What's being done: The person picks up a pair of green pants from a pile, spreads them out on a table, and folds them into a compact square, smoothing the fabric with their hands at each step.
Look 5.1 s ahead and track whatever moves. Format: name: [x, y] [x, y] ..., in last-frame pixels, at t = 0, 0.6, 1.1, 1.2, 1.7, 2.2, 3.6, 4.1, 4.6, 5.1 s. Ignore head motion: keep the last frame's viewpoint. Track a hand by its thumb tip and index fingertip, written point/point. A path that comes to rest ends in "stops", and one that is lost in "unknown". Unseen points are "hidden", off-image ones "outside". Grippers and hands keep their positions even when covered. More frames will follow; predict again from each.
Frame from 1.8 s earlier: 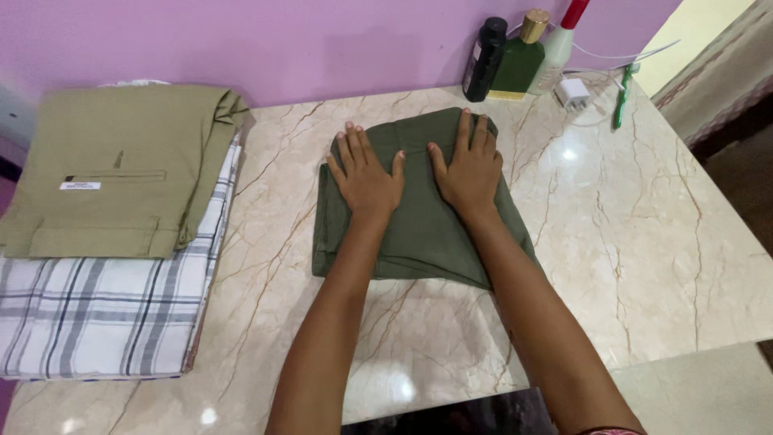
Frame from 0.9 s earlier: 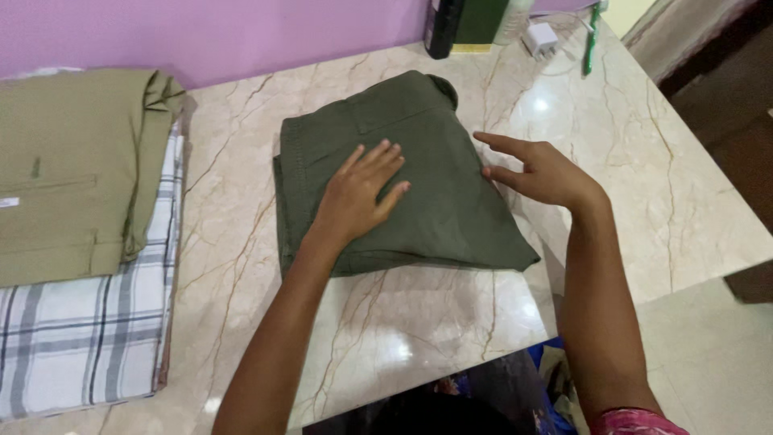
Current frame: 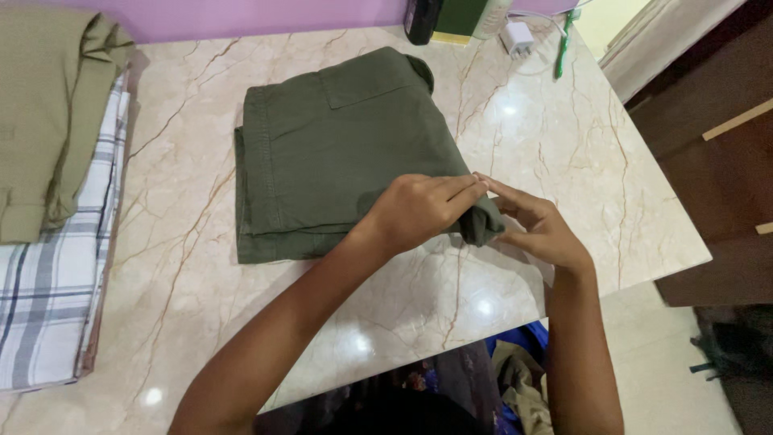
dark green folded pants: [353, 157] [332, 154] [340, 163] [353, 143] stops
left hand: [463, 197]/[478, 184] [423, 212]/[441, 196] [358, 254]/[386, 234] [377, 225]/[392, 205] [364, 203]/[326, 155] [342, 180]/[317, 140] [349, 101]/[324, 65] [322, 79]/[286, 42] [339, 94]/[311, 62] [324, 95]/[307, 52]
right hand: [489, 241]/[483, 182] [451, 215]/[456, 186] [497, 239]/[465, 218] [504, 214]/[474, 189] [405, 198]/[420, 150] [474, 152]/[470, 126] [350, 96]/[353, 58] [384, 67]/[407, 29] [348, 90]/[355, 51] [379, 78]/[401, 35]

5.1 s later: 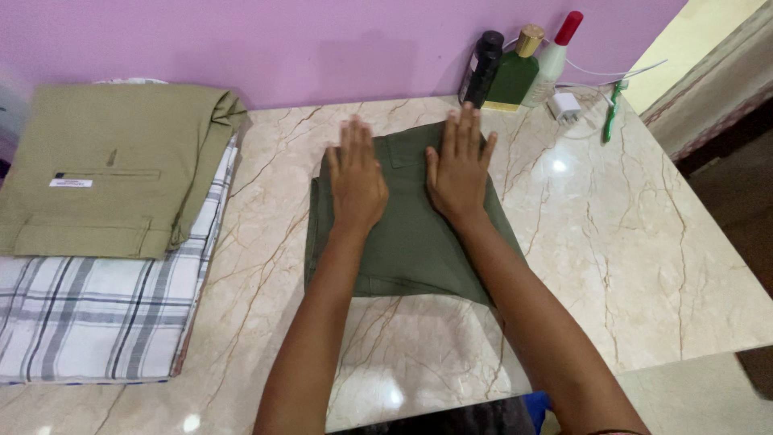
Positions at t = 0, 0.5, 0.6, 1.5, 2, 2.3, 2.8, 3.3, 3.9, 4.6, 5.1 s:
dark green folded pants: [411, 217] [411, 217] [411, 217] [411, 217] [411, 217] [422, 215] [537, 216] [435, 271] [463, 229] stops
left hand: [378, 167]/[364, 133] [396, 165]/[372, 137] [381, 159]/[353, 134] [382, 202]/[331, 172] [422, 246]/[393, 201] [421, 242]/[383, 194] [460, 238]/[447, 190] [398, 245]/[439, 239] [319, 182]/[346, 189] [418, 204]/[419, 163] [403, 185]/[363, 144]
right hand: [427, 152]/[447, 116] [423, 154]/[433, 120] [431, 150]/[450, 116] [429, 207]/[465, 160] [429, 232]/[440, 188] [487, 222]/[519, 197] [589, 176]/[571, 156] [327, 280]/[333, 217] [388, 226]/[398, 174] [421, 206]/[415, 171] [434, 187]/[462, 143]

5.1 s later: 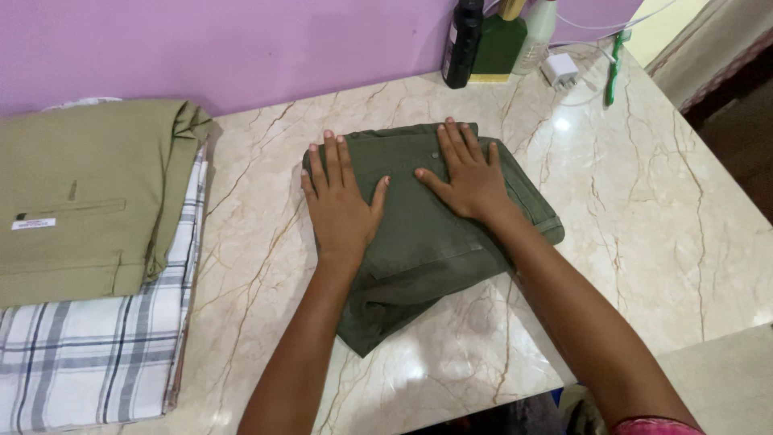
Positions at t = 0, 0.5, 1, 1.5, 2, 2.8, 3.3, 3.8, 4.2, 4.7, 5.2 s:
dark green folded pants: [423, 224] [423, 224] [423, 224] [423, 224] [423, 224] [423, 224] [423, 224] [423, 224] [423, 195] [440, 257] [429, 245]
left hand: [384, 178]/[338, 139] [407, 197]/[399, 159] [360, 187]/[326, 151] [400, 231]/[386, 191] [380, 230]/[369, 200] [352, 210]/[297, 176] [406, 255]/[377, 203] [397, 163]/[375, 123] [400, 163]/[369, 123] [408, 224]/[380, 172] [406, 224]/[372, 171]
right hand: [418, 176]/[445, 127] [408, 195]/[404, 154] [436, 174]/[478, 132] [406, 228]/[416, 182] [456, 199]/[474, 162] [438, 197]/[481, 154] [408, 233]/[414, 181] [394, 150]/[388, 111] [399, 151]/[405, 113] [413, 217]/[420, 161] [453, 203]/[479, 150]

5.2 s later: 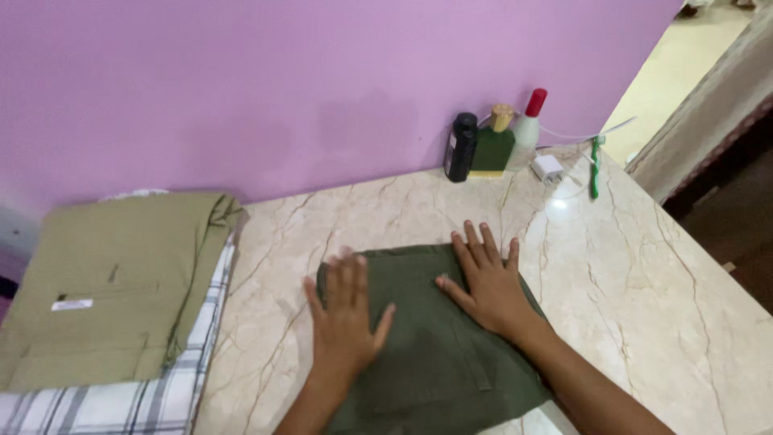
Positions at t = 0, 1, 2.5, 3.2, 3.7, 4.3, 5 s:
dark green folded pants: [432, 341] [432, 341] [432, 341] [432, 341] [432, 341] [432, 341] [389, 352]
left hand: [393, 310]/[358, 262] [384, 313]/[375, 270] [371, 413]/[344, 353] [380, 391]/[345, 344] [394, 318]/[379, 278] [383, 283]/[357, 241] [327, 364]/[269, 319]
right hand: [436, 286]/[456, 236] [422, 295]/[425, 249] [425, 359]/[425, 303] [453, 354]/[465, 300] [401, 316]/[400, 269] [377, 282]/[374, 239] [398, 285]/[416, 247]

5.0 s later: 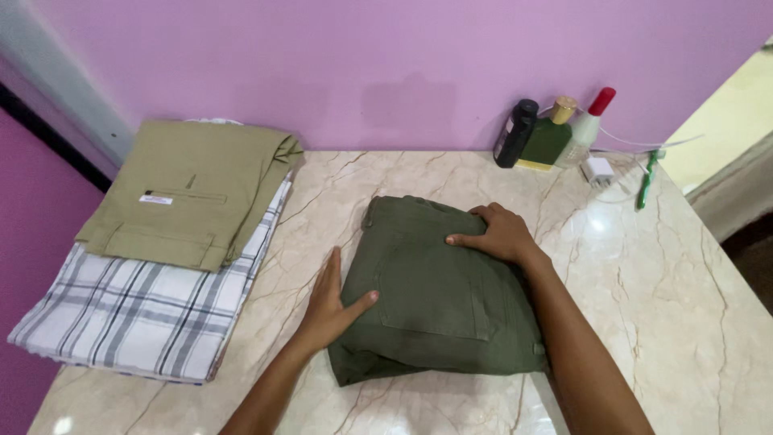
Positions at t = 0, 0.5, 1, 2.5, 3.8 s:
dark green folded pants: [437, 292] [391, 320] [388, 324] [204, 212] [220, 216]
left hand: [376, 296]/[332, 247] [345, 347]/[304, 345] [370, 375]/[349, 328] [203, 151]/[191, 129] [194, 167]/[163, 152]
right hand: [451, 244]/[473, 216] [428, 277]/[456, 256] [434, 301]/[434, 263] [199, 152]/[200, 127] [224, 168]/[232, 139]

